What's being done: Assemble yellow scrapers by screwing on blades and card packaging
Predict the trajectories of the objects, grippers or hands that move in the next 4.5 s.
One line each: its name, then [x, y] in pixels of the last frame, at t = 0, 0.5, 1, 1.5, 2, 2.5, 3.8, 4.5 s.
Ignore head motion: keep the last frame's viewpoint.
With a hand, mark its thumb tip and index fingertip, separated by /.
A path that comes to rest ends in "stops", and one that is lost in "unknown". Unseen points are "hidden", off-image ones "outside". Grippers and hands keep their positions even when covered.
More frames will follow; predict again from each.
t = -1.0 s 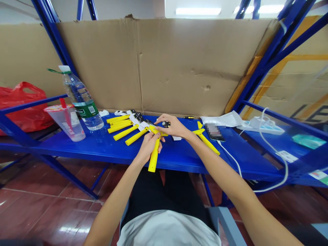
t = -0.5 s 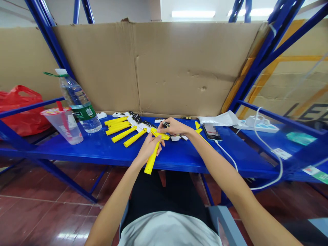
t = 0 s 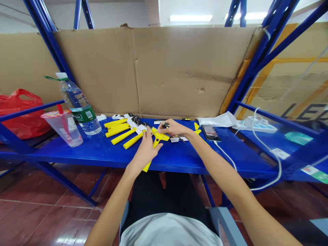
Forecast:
yellow scraper: [156, 143] [158, 138] [157, 138] [156, 137] [156, 134] [157, 132] [144, 141] [139, 139]
black and yellow screwdriver: [166, 126] [166, 126] [166, 126] [166, 126] [168, 122] [171, 120] [172, 120] [171, 129]
left hand: [161, 143]/[153, 126] [157, 145]/[166, 139] [156, 144]/[163, 137] [155, 144]/[162, 137] [154, 141]/[164, 135] [155, 139]/[165, 133] [152, 132]/[148, 121] [142, 129]/[139, 118]
right hand: [157, 134]/[159, 132] [157, 133]/[159, 133] [157, 133]/[158, 133] [157, 132]/[158, 132] [158, 127]/[160, 128] [160, 126]/[161, 127] [166, 122]/[164, 122] [170, 132]/[169, 131]

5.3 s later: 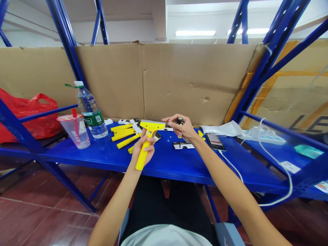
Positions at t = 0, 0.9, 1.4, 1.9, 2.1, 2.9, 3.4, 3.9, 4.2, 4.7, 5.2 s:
yellow scraper: [146, 144] [147, 146] [149, 146] [151, 145] [153, 145] [151, 146] [152, 147] [152, 146] [152, 147] [152, 147] [149, 145]
black and yellow screwdriver: [180, 122] [178, 124] [174, 127] [174, 126] [173, 128] [171, 130] [172, 130] [172, 130] [173, 130] [173, 130] [175, 127]
left hand: [148, 134]/[147, 125] [150, 136]/[149, 126] [153, 138]/[148, 126] [155, 137]/[150, 126] [158, 137]/[153, 128] [155, 138]/[150, 131] [157, 138]/[151, 131] [157, 139]/[152, 131] [156, 138]/[152, 131] [157, 139]/[153, 131] [151, 136]/[148, 128]
right hand: [168, 123]/[170, 123] [166, 126]/[170, 126] [161, 131]/[163, 130] [161, 131]/[164, 131] [161, 132]/[163, 132] [159, 135]/[163, 134] [160, 136]/[164, 135] [160, 135]/[163, 134] [160, 135]/[163, 134] [161, 137]/[165, 134] [171, 128]/[169, 128]

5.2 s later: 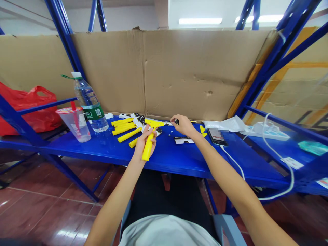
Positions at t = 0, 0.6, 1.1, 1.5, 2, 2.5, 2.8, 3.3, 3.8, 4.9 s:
black and yellow screwdriver: [176, 122] [175, 129] [175, 125] [168, 125] [166, 129] [169, 126] [174, 128] [173, 131] [173, 131] [172, 125]
left hand: [152, 130]/[149, 122] [155, 131]/[151, 122] [156, 132]/[152, 125] [159, 133]/[155, 126] stops
right hand: [172, 122]/[170, 123] [173, 131]/[172, 132] [171, 124]/[170, 125] [160, 125]/[161, 127] [159, 127]/[158, 128] [161, 124]/[161, 126] [172, 130]/[171, 130] [170, 135]/[169, 136] [169, 136]/[167, 135] [168, 126]/[167, 127]

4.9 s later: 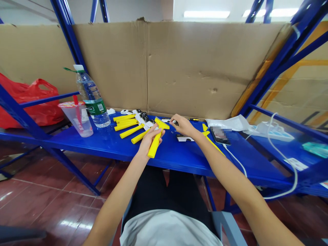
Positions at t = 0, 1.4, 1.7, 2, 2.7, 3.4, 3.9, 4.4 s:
black and yellow screwdriver: [175, 122] [171, 123] [172, 122] [173, 122] [174, 120] [181, 113] stops
right hand: [171, 123]/[170, 124] [163, 123]/[165, 124] [162, 123]/[165, 124] [163, 123]/[165, 123] [163, 121]/[169, 123] [179, 108]/[187, 103] stops

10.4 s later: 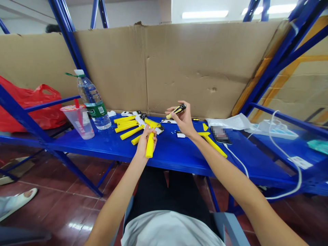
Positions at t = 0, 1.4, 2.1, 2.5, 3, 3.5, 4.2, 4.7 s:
right hand: [172, 113]/[178, 102] [172, 113]/[180, 101] [170, 114]/[180, 108] [172, 113]/[177, 104] [177, 109]/[184, 104] [174, 111]/[182, 107] stops

